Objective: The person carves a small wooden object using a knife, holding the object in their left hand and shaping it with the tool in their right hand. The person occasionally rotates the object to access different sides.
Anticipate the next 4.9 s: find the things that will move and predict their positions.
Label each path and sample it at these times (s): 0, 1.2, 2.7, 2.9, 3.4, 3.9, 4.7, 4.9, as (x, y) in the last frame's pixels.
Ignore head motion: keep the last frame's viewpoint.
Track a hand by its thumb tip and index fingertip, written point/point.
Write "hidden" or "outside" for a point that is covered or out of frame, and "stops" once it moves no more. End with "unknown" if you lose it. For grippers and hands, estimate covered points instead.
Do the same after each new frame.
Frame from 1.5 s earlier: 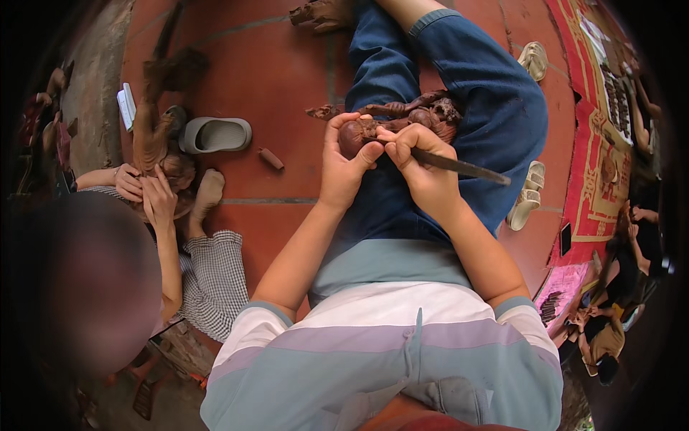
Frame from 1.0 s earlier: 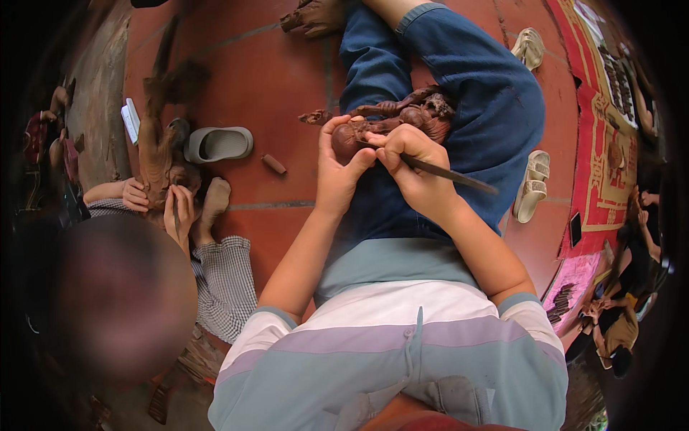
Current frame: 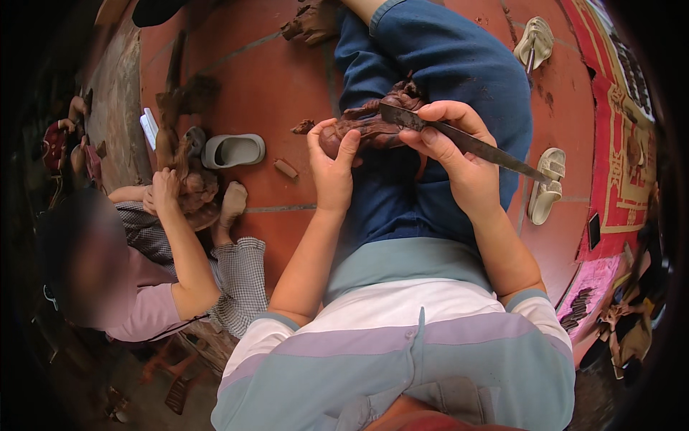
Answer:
flat steel carving knife: (463, 140) (414, 161) (416, 174) (419, 167) (416, 187) (418, 187) (420, 176) (412, 198)
left hand: (354, 131)/(335, 120) (359, 157)/(341, 121) (359, 153)/(344, 121) (365, 150)/(344, 119) (360, 154)/(344, 118) stops
right hand: (427, 130)/(420, 113) (372, 164)/(373, 166) (378, 162)/(378, 166) (379, 156)/(382, 161) (379, 167)/(377, 171) (379, 171)/(373, 173) (382, 164)/(381, 171) (380, 174)/(379, 181)

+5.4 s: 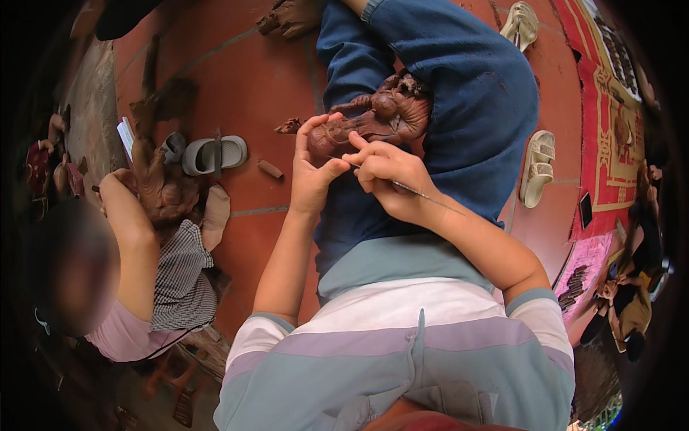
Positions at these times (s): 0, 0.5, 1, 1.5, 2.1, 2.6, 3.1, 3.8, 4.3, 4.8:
small dark wooden figurine: (371, 124) (369, 126) (372, 121) (368, 119) (369, 114) (355, 113) (353, 119) (370, 101) (382, 93) (378, 108)
flat steel carving knife: (409, 189) (461, 142) (435, 155) (410, 150) (413, 165) (403, 141) (407, 125) (404, 123) (403, 115) (392, 139)
left hand: (347, 161)/(326, 115) (354, 152)/(328, 117) (315, 155)/(319, 115) (345, 154)/(327, 117) (366, 141)/(335, 109) (327, 138)/(338, 119) (310, 131)/(318, 115) (338, 132)/(337, 133) (341, 135)/(338, 136) (327, 147)/(326, 147)
right hand: (371, 176)/(373, 185) (421, 130)/(424, 140) (387, 151)/(391, 154) (363, 158)/(366, 161) (365, 153)/(369, 157) (348, 149)/(359, 150) (361, 136)/(363, 137) (352, 140)/(357, 143) (355, 135)/(363, 139) (351, 155)/(358, 158)

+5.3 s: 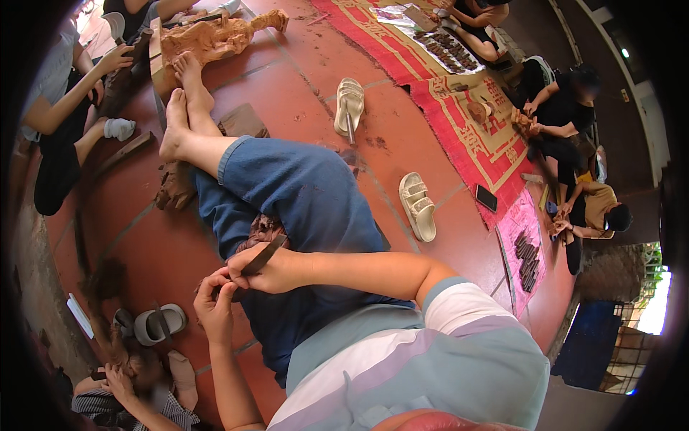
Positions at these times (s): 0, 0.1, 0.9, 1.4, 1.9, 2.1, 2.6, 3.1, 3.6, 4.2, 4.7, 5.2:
small dark wooden figurine: (257, 239) (258, 245) (254, 246) (254, 245) (256, 247) (257, 246) (249, 254) (251, 237) (250, 255) (254, 266) (253, 262) (255, 261)
flat steel carving knife: (262, 259) (264, 276) (264, 267) (266, 270) (271, 270) (266, 269) (267, 285) (270, 250) (282, 278) (310, 236) (292, 293) (297, 289)
left hand: (231, 284)/(230, 285) (234, 289)/(232, 289) (234, 292)/(231, 292) (235, 285)/(232, 284) (231, 290)/(230, 289) (228, 284)/(228, 285) (233, 289)/(232, 290) (235, 282)/(234, 281) (237, 293)/(235, 290) (254, 286)/(225, 266) (247, 302)/(212, 275) (255, 284)/(224, 271)
right hand: (244, 283)/(248, 283) (244, 289)/(249, 291) (243, 293)/(250, 292) (250, 293)/(253, 293) (249, 293)/(255, 292) (243, 287)/(250, 288) (248, 294)/(254, 298) (246, 276)/(250, 278) (254, 294)/(256, 297) (282, 249)/(273, 246) (266, 297)/(255, 301) (268, 292)/(266, 298)

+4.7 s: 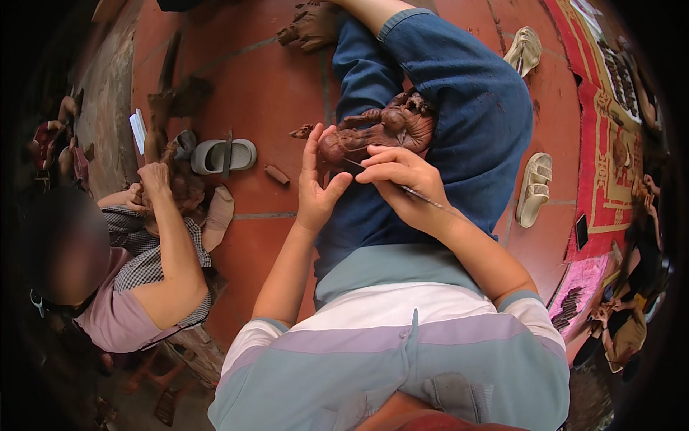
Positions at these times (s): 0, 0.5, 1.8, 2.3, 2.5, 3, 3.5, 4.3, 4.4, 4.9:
flat steel carving knife: (407, 190) (414, 188) (414, 161) (413, 173) (416, 161) (409, 162) (412, 168) (415, 177) (415, 171) (417, 169)
left hand: (347, 171)/(320, 124) (365, 158)/(336, 127) (356, 165)/(336, 130) (353, 162)/(340, 126) (360, 153)/(341, 125) (356, 152)/(340, 127) (354, 158)/(340, 128) (356, 159)/(340, 128) (356, 156)/(339, 128) (358, 154)/(340, 128)
right hand: (374, 177)/(362, 175) (378, 173)/(374, 178) (368, 168)/(375, 173) (370, 169)/(376, 175) (373, 156)/(378, 163) (366, 156)/(371, 159) (366, 167)/(371, 169) (370, 172)/(373, 175) (370, 166)/(375, 170) (374, 163)/(377, 168)

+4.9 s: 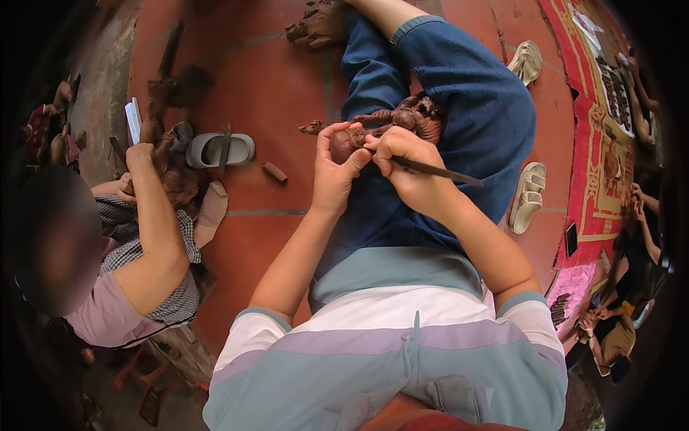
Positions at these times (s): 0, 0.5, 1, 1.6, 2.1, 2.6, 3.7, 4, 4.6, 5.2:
small dark wooden figurine: (385, 126) (385, 129) (382, 136) (379, 130) (372, 122) (375, 123) stops
flat steel carving knife: (425, 168) (436, 162) (547, 163) (531, 127) (542, 143) (482, 158) (415, 167) (408, 166) (413, 154) (413, 155)
left hand: (365, 151)/(346, 125) (370, 162)/(343, 121) (329, 137)/(333, 124) (333, 135)/(332, 118) (319, 116)/(324, 108) (340, 152)/(323, 103) (369, 146)/(341, 111) (353, 146)/(337, 112) (364, 138)/(341, 114) (356, 137)/(339, 114)
right hand: (382, 160)/(386, 166) (391, 160)/(395, 164) (542, 150)/(530, 134) (528, 104)/(517, 93) (541, 124)/(528, 112) (457, 138)/(452, 124) (379, 151)/(381, 158) (372, 154)/(372, 159) (376, 144)/(381, 152) (369, 146)/(375, 152)

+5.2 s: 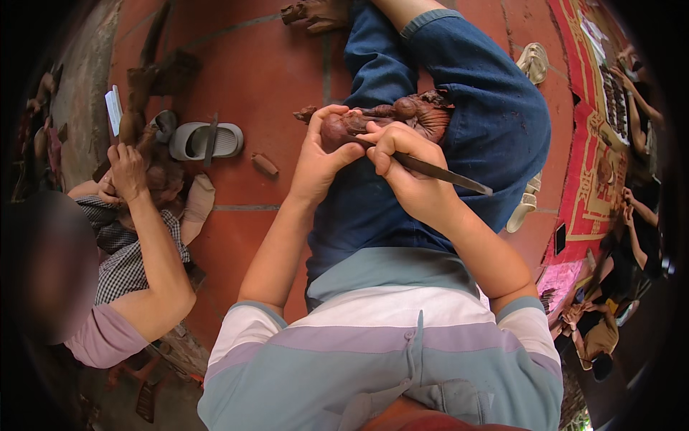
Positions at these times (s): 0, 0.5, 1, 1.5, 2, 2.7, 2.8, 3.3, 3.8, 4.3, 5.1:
small dark wooden figurine: (385, 121) (382, 115) (380, 114) (373, 119) (381, 117) (362, 130) (364, 133) (406, 106) (375, 136) (379, 131) (371, 135)
flat steel carving knife: (426, 168) (421, 156) (427, 143) (422, 136) (428, 146) (421, 103) (424, 108) (415, 132) (441, 112) (437, 89) (432, 110)
left hand: (363, 142)/(343, 112) (358, 141)/(340, 110) (365, 136)/(345, 109) (361, 140)/(345, 114) (359, 155)/(342, 106) (357, 117)/(348, 110) (350, 115)/(350, 110) (344, 124)/(346, 120) (363, 115)/(365, 111) (371, 106)/(367, 103) (362, 112)/(357, 113)
right hand: (379, 154)/(386, 162) (379, 148)/(382, 154) (383, 142)/(386, 148) (372, 143)/(381, 151) (375, 139)/(378, 142) (364, 122)/(370, 125) (372, 120)/(375, 123) (362, 135)/(367, 138) (374, 117)/(386, 125) (378, 104)/(392, 108) (372, 114)/(382, 122)

